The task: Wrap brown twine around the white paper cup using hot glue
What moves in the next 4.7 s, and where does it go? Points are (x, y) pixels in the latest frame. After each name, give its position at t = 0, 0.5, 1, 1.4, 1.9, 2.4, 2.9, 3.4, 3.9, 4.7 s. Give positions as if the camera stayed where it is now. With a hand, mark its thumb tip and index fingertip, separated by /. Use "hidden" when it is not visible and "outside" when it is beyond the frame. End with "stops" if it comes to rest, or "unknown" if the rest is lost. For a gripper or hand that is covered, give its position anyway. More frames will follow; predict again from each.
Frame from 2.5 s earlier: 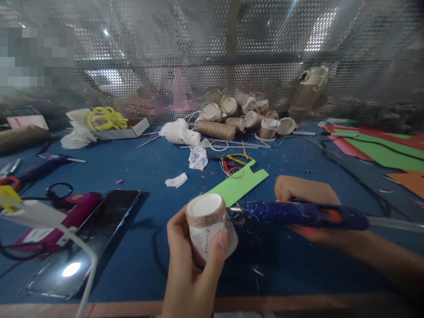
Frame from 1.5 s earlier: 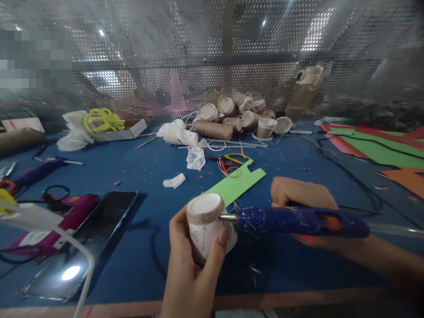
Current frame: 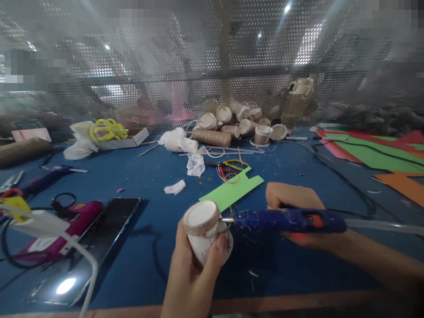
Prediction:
white paper cup: (207, 233) (210, 234) (214, 237) (213, 238) (217, 240) (221, 242) (221, 246) (223, 249) stops
blue hot glue gun: (288, 221) (259, 179) (252, 179) stops
brown twine strand: (203, 228) (207, 226) (217, 225) (220, 223) (233, 233) (236, 227) (233, 224) stops
left hand: (223, 225)/(207, 207) (221, 228)/(206, 211) (224, 231)/(210, 209) (222, 229)/(196, 201) (227, 234)/(208, 208) (229, 238)/(214, 220) (229, 239)/(211, 221) (227, 240)/(212, 222) (225, 239)/(215, 218) (215, 232)/(217, 225)
right hand: (268, 218)/(289, 218) (249, 194)/(257, 200) (257, 179)/(259, 184) (236, 244)/(236, 235) (241, 239)/(244, 238) (243, 231)/(245, 234) (239, 231)/(245, 233) (236, 231)/(245, 232) (238, 234)/(248, 232) (239, 231)/(250, 235)

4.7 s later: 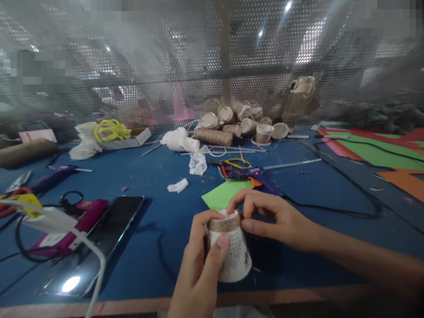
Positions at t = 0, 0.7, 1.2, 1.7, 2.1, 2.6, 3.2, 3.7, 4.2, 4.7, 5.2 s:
white paper cup: (229, 246) (223, 242) (232, 240) (230, 232) (225, 227) (222, 227) (225, 235) (129, 316) (224, 242) (222, 233) (179, 223)
blue hot glue gun: (258, 176) (258, 176) (256, 173) (253, 174) (255, 159) (275, 147) (262, 163) (287, 144) (273, 171) (269, 178) (305, 178)
brown twine strand: (235, 222) (240, 217) (248, 222) (249, 216) (243, 209) (236, 205) (248, 216) (179, 210) (238, 200) (244, 216) (220, 213)
notched green paper piece: (225, 193) (225, 193) (225, 193) (225, 193) (225, 193) (239, 180) (238, 193) (252, 183) (263, 176) stops
left hand: (218, 228)/(219, 221) (227, 232)/(213, 219) (239, 245)/(221, 215) (232, 229)/(216, 210) (226, 219)/(209, 207) (226, 219)/(205, 204) (236, 240)/(205, 206) outside/(127, 233) (220, 237)/(208, 208) (215, 224)/(203, 202) (170, 213)/(171, 199)
right hand: (241, 227)/(252, 230) (253, 196)/(248, 202) (268, 171)/(272, 180) (260, 188)/(270, 186) (262, 171)/(262, 174) (267, 166)/(267, 167) (253, 178)/(247, 184) (272, 154)/(268, 162) (252, 188)/(269, 204) (251, 194)/(242, 201) (284, 204)/(262, 204)

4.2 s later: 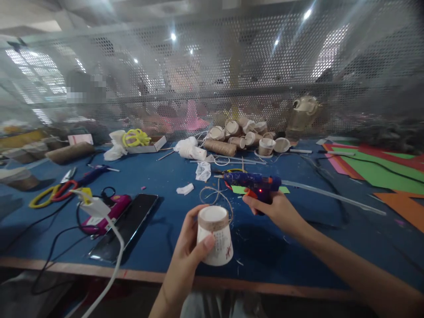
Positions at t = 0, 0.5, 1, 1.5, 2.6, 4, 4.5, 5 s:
white paper cup: (215, 235) (214, 228) (183, 217) (196, 216) (207, 227) (208, 222) stops
blue hot glue gun: (257, 185) (253, 189) (268, 193) (246, 224) (262, 212) (264, 212) (264, 217) (265, 217)
brown twine strand: (229, 205) (233, 218) (215, 213) (223, 200) (226, 228) (235, 237) stops
left hand: (211, 230)/(206, 209) (209, 220)/(203, 204) (178, 209)/(179, 199) (190, 211)/(186, 196) (195, 215)/(203, 202) (208, 215)/(198, 203) stops
right hand: (242, 197)/(255, 210) (239, 201)/(234, 206) (258, 211)/(244, 209) (247, 250)/(237, 256) (248, 216)/(260, 224) (253, 215)/(270, 221) (253, 219)/(270, 223) (254, 218)/(270, 223)

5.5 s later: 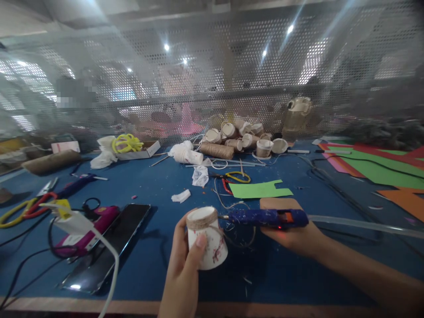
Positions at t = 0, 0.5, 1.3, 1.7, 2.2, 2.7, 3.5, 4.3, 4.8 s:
white paper cup: (207, 238) (208, 237) (208, 238) (207, 239) (210, 240) (216, 243) (218, 249) stops
blue hot glue gun: (268, 217) (274, 222) (259, 185) (262, 184) (264, 191) stops
brown twine strand: (238, 246) (241, 246) (238, 246) (237, 245) (238, 247) (231, 245) (234, 234) (232, 233) (231, 232)
left hand: (202, 226)/(196, 212) (203, 225)/(198, 212) (199, 226)/(196, 211) (200, 228)/(198, 212) (202, 227)/(193, 208) (216, 232)/(206, 215) (219, 239)/(208, 223) (219, 239)/(208, 222) (217, 237)/(210, 216)
right hand: (259, 221)/(278, 228) (260, 224)/(279, 232) (250, 197)/(261, 203) (255, 189)/(270, 205) (251, 202)/(257, 209) (232, 261)/(238, 256) (237, 236)/(242, 243) (233, 238)/(242, 247) (232, 239)/(242, 245)

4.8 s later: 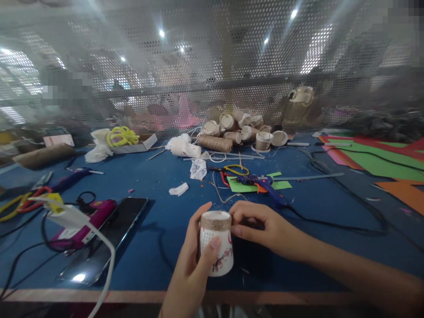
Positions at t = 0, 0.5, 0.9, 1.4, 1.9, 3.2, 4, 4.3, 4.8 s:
white paper cup: (217, 243) (217, 242) (220, 242) (212, 235) (211, 238) (208, 234) (208, 231) stops
blue hot glue gun: (263, 183) (263, 183) (263, 183) (263, 183) (259, 182) (264, 175) (272, 212) (274, 217) (277, 223)
brown twine strand: (229, 224) (229, 225) (231, 228) (241, 223) (237, 226) (236, 222) (229, 220) (207, 216) (206, 217)
left hand: (214, 230)/(208, 209) (219, 228)/(204, 205) (223, 233)/(210, 213) (210, 226)/(197, 207) (205, 225)/(197, 207) (208, 227)/(196, 205) (201, 221)/(198, 204) (205, 221)/(196, 205) (208, 221)/(194, 207)
right hand: (230, 231)/(239, 237) (230, 234)/(240, 237) (228, 240)/(244, 239) (265, 183)/(269, 189) (262, 185)/(270, 194) (256, 191)/(259, 200) (257, 215)/(271, 216) (259, 214)/(275, 215) (267, 217)/(276, 216)

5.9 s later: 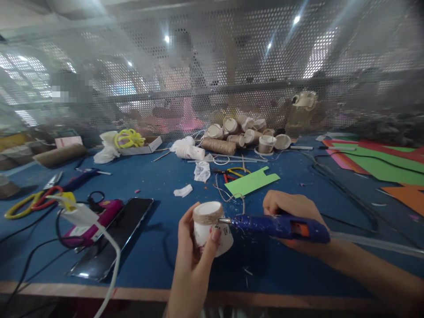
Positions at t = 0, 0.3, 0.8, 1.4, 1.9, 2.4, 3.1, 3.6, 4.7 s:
white paper cup: (212, 229) (210, 230) (212, 230) (213, 229) (213, 229) (213, 235) (204, 240) (203, 237) (205, 237)
blue hot glue gun: (282, 227) (278, 219) (280, 227) (280, 229) (280, 234) (271, 214) (259, 179) (262, 186) (262, 186)
brown twine strand: (211, 218) (211, 219) (210, 220) (211, 220) (211, 221) (219, 229) (227, 242) (216, 230) (222, 226)
left hand: (215, 223)/(199, 207) (208, 222)/(197, 208) (215, 224)/(201, 207) (217, 224)/(203, 207) (218, 225)/(201, 208) (214, 228)/(201, 210) (197, 235)/(196, 206) (200, 227)/(197, 206) (208, 226)/(196, 208)
right hand: (270, 222)/(279, 221) (270, 216)/(280, 218) (270, 222)/(281, 222) (268, 224)/(280, 224) (269, 227)/(277, 228) (265, 216)/(275, 216) (256, 188)/(269, 197) (215, 228)/(226, 235) (224, 229)/(230, 231)

